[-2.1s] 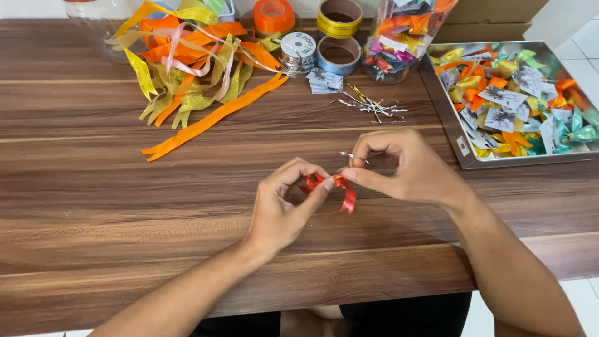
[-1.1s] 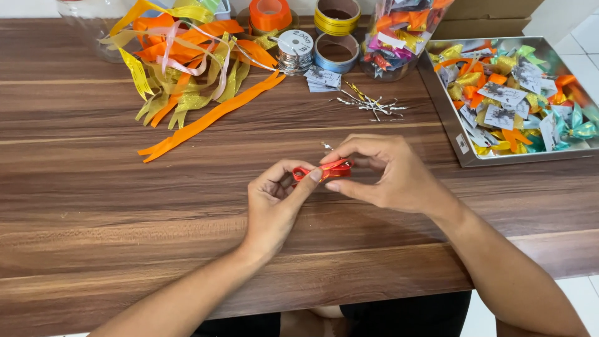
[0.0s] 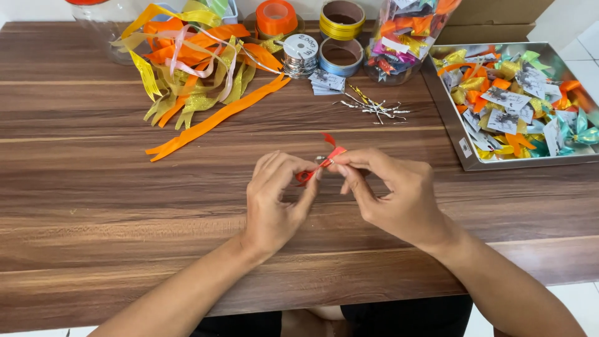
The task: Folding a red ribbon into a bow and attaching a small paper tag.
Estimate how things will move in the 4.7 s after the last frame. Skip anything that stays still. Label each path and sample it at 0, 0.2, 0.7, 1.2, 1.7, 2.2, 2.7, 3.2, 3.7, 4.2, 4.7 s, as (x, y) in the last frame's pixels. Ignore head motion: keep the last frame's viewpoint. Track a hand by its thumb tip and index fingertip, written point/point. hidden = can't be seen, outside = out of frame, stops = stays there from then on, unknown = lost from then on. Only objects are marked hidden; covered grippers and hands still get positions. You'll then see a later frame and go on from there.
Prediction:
red ribbon: (322, 165) (326, 163) (320, 158) (315, 154) (319, 164) (359, 221) (368, 235) (367, 217) (361, 201) (356, 194) (359, 206)
silver twist tie: (326, 160) (326, 161) (318, 158) (313, 161) (317, 167) (348, 217) (360, 233) (358, 217) (352, 201) (346, 193) (351, 198)
left hand: (317, 172)/(318, 172) (319, 174)/(320, 170) (309, 167)/(310, 166) (309, 163)/(308, 163) (314, 169)/(313, 169) (344, 223)/(343, 208) (355, 237)/(350, 237) (359, 219)/(358, 215) (354, 203)/(352, 195) (348, 196)/(344, 186) (351, 206)/(348, 204)
right hand: (345, 165)/(339, 163) (340, 167)/(334, 169) (336, 174)/(319, 163) (332, 174)/(315, 171) (321, 172)/(321, 162) (352, 205)/(354, 208) (371, 230)/(356, 223) (354, 210)/(358, 212) (354, 196)/(352, 194) (360, 190)/(352, 190) (347, 182)/(349, 192)

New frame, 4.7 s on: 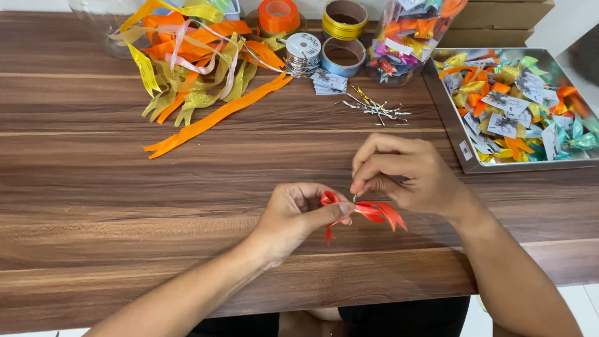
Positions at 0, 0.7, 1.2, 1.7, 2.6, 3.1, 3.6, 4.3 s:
red ribbon: (361, 208) (328, 172) (335, 174) (339, 177) (333, 174) (328, 176) (335, 188) (340, 182)
silver twist tie: (355, 199) (323, 175) (336, 184) (336, 186) (329, 182) (334, 178) (341, 189) (338, 187)
left hand: (354, 208)/(351, 205) (324, 176)/(322, 177) (324, 179)/(326, 181) (327, 183)/(329, 177) (326, 172)/(326, 171) (341, 182)/(329, 167) (340, 194)/(340, 188) (338, 193)/(337, 190)
right hand: (351, 184)/(353, 193) (337, 197)/(324, 202) (398, 178)/(371, 179) (352, 180)/(346, 176) (351, 183)/(339, 181) (343, 169)/(346, 182) (349, 161)/(355, 194) (347, 172)/(345, 160)

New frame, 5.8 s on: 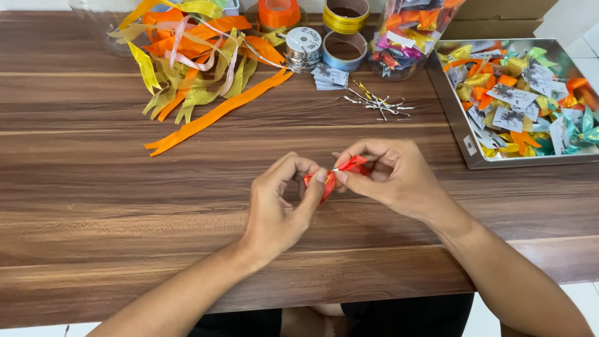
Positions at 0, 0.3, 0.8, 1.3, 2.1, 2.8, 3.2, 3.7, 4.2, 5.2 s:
red ribbon: (335, 176) (341, 173) (330, 181) (340, 166) (344, 176) (338, 162) (338, 169) (336, 168) (334, 159) (334, 174)
silver twist tie: (335, 170) (337, 169) (327, 185) (338, 167) (342, 175) (337, 171) (334, 181) (333, 181) (333, 166) (332, 188)
left hand: (327, 173)/(323, 183) (328, 175)/(326, 155) (325, 169)/(323, 177) (342, 186)/(334, 164) (331, 182)/(333, 186) (329, 170)/(328, 170) (328, 170)/(327, 171) (326, 175)/(325, 175) (341, 177)/(328, 150) (333, 179)/(332, 174)
right hand: (341, 178)/(335, 164) (343, 176)/(337, 163) (331, 191)/(324, 180) (343, 174)/(342, 162) (349, 183)/(344, 169) (337, 172)/(331, 148) (333, 185)/(330, 153) (333, 174)/(332, 163) (336, 165)/(335, 151) (343, 159)/(336, 146)

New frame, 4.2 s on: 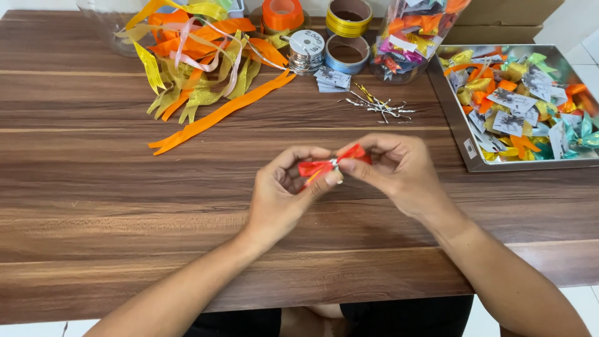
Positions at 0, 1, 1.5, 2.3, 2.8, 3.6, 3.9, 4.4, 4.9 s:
red ribbon: (337, 160) (336, 174) (335, 158) (335, 172) (338, 183) (339, 194) (322, 160) (328, 166) (329, 168)
silver twist tie: (335, 167) (335, 188) (334, 170) (340, 187) (339, 201) (348, 202) (329, 166) (332, 168) (329, 172)
left hand: (343, 177)/(331, 151) (336, 179)/(334, 174) (329, 164)/(328, 154) (337, 183)/(335, 179) (337, 197)/(336, 191) (343, 197)/(340, 193) (322, 163)/(320, 165) (330, 168)/(329, 168) (325, 176)/(326, 177)
right hand: (339, 166)/(338, 151) (345, 160)/(338, 147) (342, 163)/(344, 122) (334, 175)/(331, 140) (336, 178)/(335, 143) (339, 181)/(338, 138) (339, 164)/(349, 150) (338, 172)/(334, 169) (335, 174)/(331, 166)

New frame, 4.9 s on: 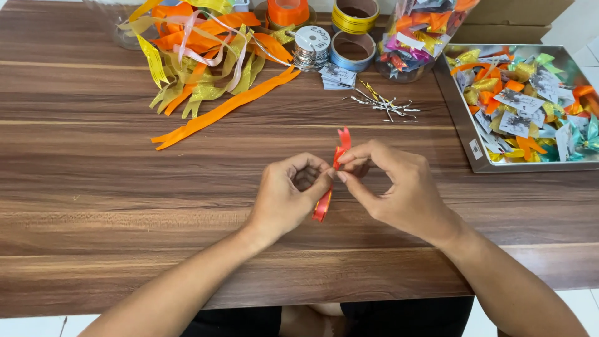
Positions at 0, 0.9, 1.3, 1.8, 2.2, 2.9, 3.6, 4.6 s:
red ribbon: (336, 167) (328, 158) (323, 151) (328, 147) (328, 146) (331, 150) (351, 159) (351, 158)
silver twist tie: (336, 171) (332, 158) (327, 151) (331, 151) (330, 152) (333, 156) (341, 169) (347, 169)
small paper tag: (339, 75) (339, 75) (334, 75) (393, 81) (342, 163) (341, 177) (331, 181) (339, 181)
left hand: (331, 175)/(332, 176) (325, 163)/(326, 163) (317, 153)/(319, 153) (326, 155)/(323, 146) (322, 151)/(323, 147) (327, 155)/(325, 147) (336, 165)/(342, 162) (339, 172)/(342, 160)
right hand: (343, 173)/(339, 165) (343, 85)/(344, 68) (345, 86)/(346, 86) (390, 88)/(410, 81) (361, 171)/(352, 170) (349, 174)/(352, 179) (341, 177)/(359, 167) (351, 171)/(364, 168)

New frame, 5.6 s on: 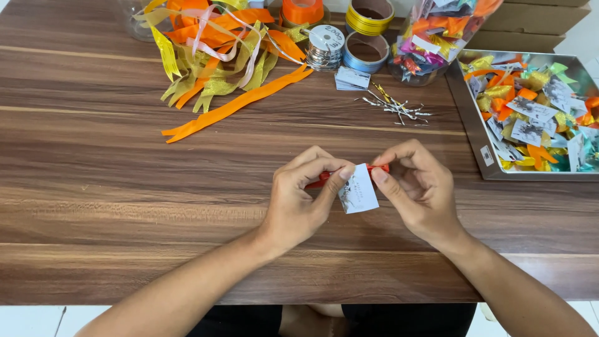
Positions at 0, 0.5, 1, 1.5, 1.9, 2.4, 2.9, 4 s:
red ribbon: (369, 169) (371, 167) (369, 168) (342, 183) (341, 179) (335, 181) (340, 180) (341, 180)
silver twist tie: (347, 185) (355, 182) (355, 182) (368, 178) (364, 175) (361, 179) stops
left hand: (352, 169)/(356, 172) (351, 169)/(355, 168) (352, 176)/(356, 170) (366, 191)/(368, 171) (366, 190)/(362, 173) (361, 193)/(361, 179) (357, 193)/(359, 180) (362, 192)/(359, 179)
right hand: (377, 171)/(377, 162) (362, 185)/(372, 148) (358, 180)/(361, 185) (374, 171)/(373, 184) (370, 172)/(369, 184) (367, 172)/(366, 184) (361, 175)/(365, 176) (361, 183)/(362, 181)

